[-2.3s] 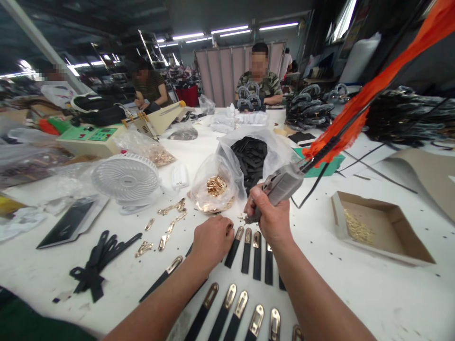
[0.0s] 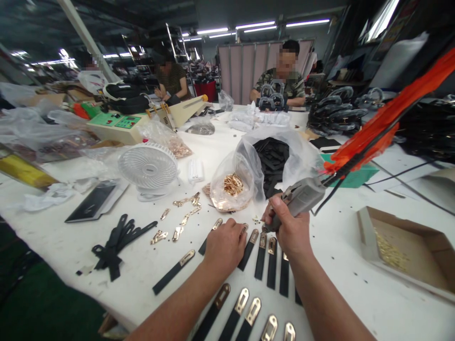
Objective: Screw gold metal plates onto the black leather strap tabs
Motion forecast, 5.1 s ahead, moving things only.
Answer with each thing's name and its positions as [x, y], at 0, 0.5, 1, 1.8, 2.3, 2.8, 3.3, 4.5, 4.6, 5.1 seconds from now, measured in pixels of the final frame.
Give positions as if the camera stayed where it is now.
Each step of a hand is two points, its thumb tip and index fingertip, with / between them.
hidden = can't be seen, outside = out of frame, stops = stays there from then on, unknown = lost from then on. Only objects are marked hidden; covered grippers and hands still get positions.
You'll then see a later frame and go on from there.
grey electric screwdriver: [296, 199] [299, 198] [274, 193] [267, 195] [269, 195] [267, 195] [266, 195] [266, 198] stops
right hand: [273, 199]/[273, 207] [275, 197]/[275, 206] [250, 191]/[254, 203] [245, 194]/[248, 206] [248, 192]/[250, 206] [245, 193]/[248, 210] [244, 193]/[246, 210] [245, 195]/[247, 206] stops

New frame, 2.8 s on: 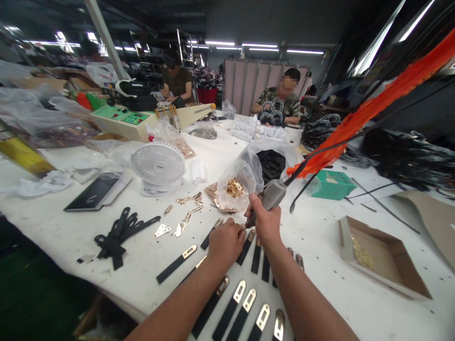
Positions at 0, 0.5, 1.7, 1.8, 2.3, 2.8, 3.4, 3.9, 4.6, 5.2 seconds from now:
right hand: [251, 194]/[251, 209] [251, 194]/[250, 209] [251, 196]/[250, 207] [251, 196]/[250, 207] [254, 195]/[253, 207] [255, 194]/[254, 205] [252, 198]/[252, 210] [253, 197]/[251, 208] [259, 190]/[259, 202] [251, 192]/[251, 203]

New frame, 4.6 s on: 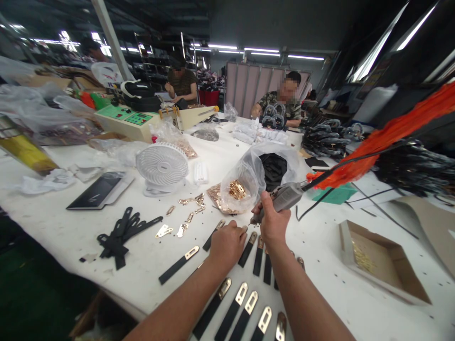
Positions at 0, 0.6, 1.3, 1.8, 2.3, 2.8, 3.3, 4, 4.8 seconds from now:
grey electric screwdriver: [280, 200] [272, 199] [256, 196] [257, 196] [302, 195] [308, 201] [314, 201] [320, 200] [303, 204]
left hand: [245, 234]/[245, 233] [244, 233]/[245, 234] [244, 233]/[243, 237] [243, 233]/[242, 237] [246, 230]/[244, 234] [250, 233]/[251, 234] [264, 238]/[261, 235] [269, 232]/[267, 239] [264, 245]/[266, 248]
right hand: [263, 193]/[262, 204] [255, 194]/[254, 205] [239, 198]/[244, 207] [239, 196]/[246, 208] [282, 191]/[280, 199] [290, 195]/[288, 203] [297, 192]/[292, 202] [303, 192]/[296, 204] [282, 200]/[280, 211]

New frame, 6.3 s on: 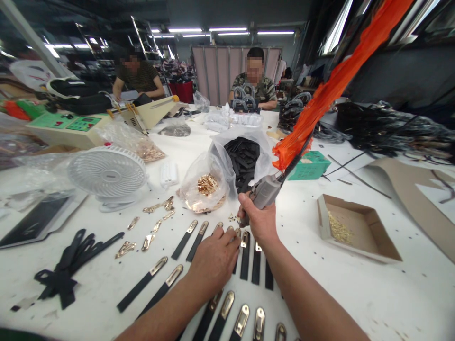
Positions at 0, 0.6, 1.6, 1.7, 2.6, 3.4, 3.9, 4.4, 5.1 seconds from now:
grey electric screwdriver: [263, 194] [251, 198] [266, 193] [267, 193] [285, 193] [316, 204] [328, 206] [326, 207] [308, 207]
left hand: [237, 247]/[242, 242] [238, 250]/[241, 247] [241, 249]/[241, 245] [241, 249]/[243, 243] [243, 245]/[243, 246] [259, 239]/[253, 242] [258, 237]/[259, 243] [260, 237]/[261, 242] [263, 257]/[265, 251]
right hand: [240, 195]/[243, 203] [228, 205]/[237, 215] [242, 197]/[246, 204] [245, 194]/[248, 204] [267, 188]/[266, 198] [294, 196]/[289, 206] [306, 196]/[300, 211] [306, 196]/[299, 211] [283, 200]/[281, 209]

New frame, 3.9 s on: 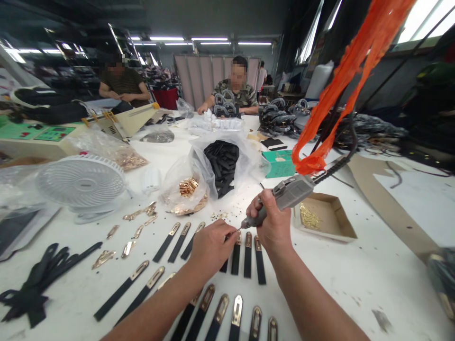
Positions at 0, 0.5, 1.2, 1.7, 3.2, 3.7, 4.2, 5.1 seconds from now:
grey electric screwdriver: [283, 196] [282, 197] [272, 200] [269, 199] [248, 197] [254, 183] [255, 183] [312, 207]
left hand: [235, 232]/[237, 238] [237, 232]/[238, 237] [241, 251]/[243, 246] [241, 252]/[240, 250] [241, 254]/[240, 248] [240, 256]/[240, 246] [241, 256]/[239, 248] [260, 240]/[260, 241]
right hand: [264, 189]/[263, 203] [264, 189]/[264, 204] [251, 195]/[252, 204] [248, 197]/[250, 205] [228, 206]/[236, 215] [235, 182]/[240, 189] [237, 181]/[241, 188] [301, 194]/[294, 207]

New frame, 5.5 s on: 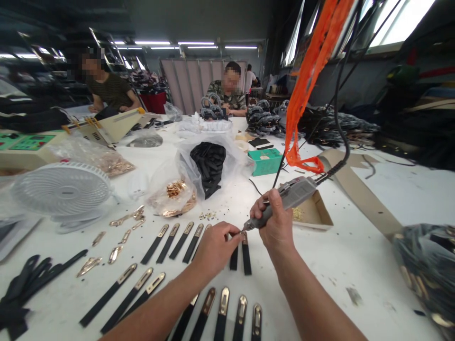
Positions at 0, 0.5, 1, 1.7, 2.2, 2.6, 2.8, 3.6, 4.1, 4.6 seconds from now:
grey electric screwdriver: [284, 199] [285, 199] [284, 199] [275, 201] [275, 201] [274, 201] [272, 201] [248, 202] [267, 203] [282, 203]
left hand: [242, 234]/[242, 238] [239, 236]/[239, 238] [243, 246]/[241, 248] [252, 263]/[247, 263] [253, 264]/[250, 262] [253, 264]/[250, 265] [253, 265]/[249, 266] [251, 262]/[248, 266] [253, 261]/[248, 263] [242, 246]/[242, 249]
right hand: [272, 189]/[268, 201] [271, 191]/[266, 205] [265, 193]/[265, 203] [255, 197]/[259, 204] [256, 196]/[257, 204] [254, 197]/[256, 205] [252, 198]/[254, 207] [230, 210]/[237, 218] [243, 209]/[247, 214] [265, 205]/[261, 213]

